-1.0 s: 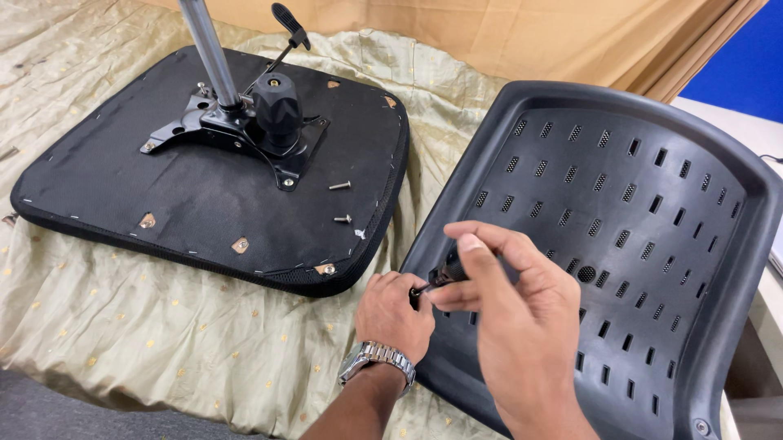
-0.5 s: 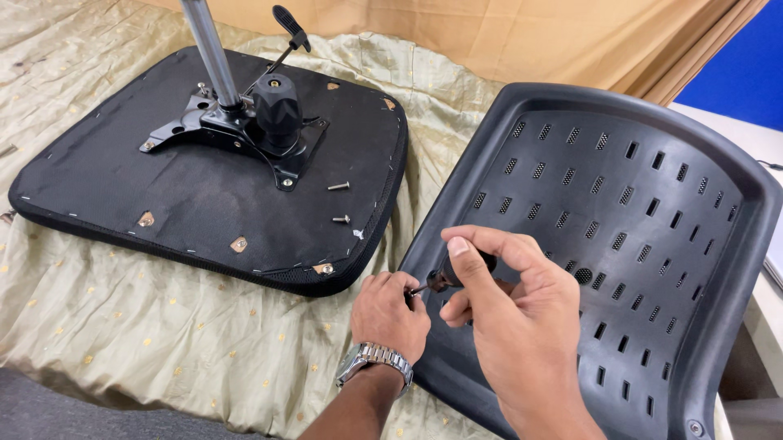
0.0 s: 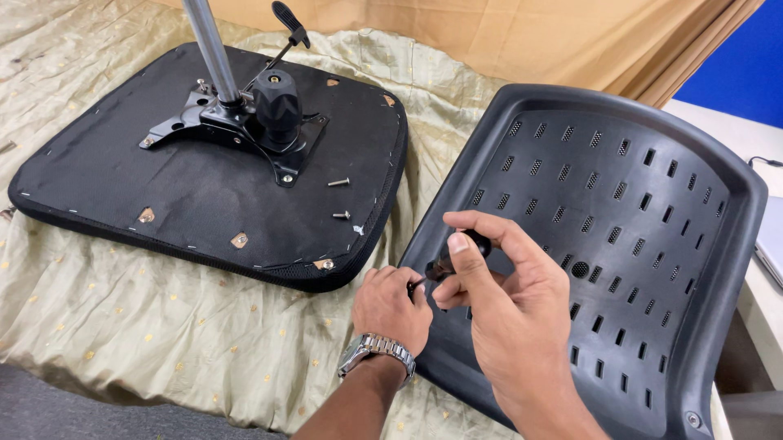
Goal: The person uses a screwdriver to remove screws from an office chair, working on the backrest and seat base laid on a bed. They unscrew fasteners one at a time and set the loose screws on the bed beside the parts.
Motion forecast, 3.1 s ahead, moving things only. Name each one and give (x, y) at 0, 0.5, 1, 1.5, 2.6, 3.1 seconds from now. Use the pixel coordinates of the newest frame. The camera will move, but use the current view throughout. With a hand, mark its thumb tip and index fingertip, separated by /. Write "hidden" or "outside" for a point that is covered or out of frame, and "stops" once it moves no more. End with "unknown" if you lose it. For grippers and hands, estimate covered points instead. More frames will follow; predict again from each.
black-handled screwdriver: (448, 260) (458, 264) (447, 264) (458, 254) (436, 282) (440, 276)
right hand: (458, 239)/(447, 224) (494, 240)/(468, 230) (453, 245)/(445, 231) (493, 237)/(466, 216) (423, 279)/(417, 259) (439, 280)/(434, 256)

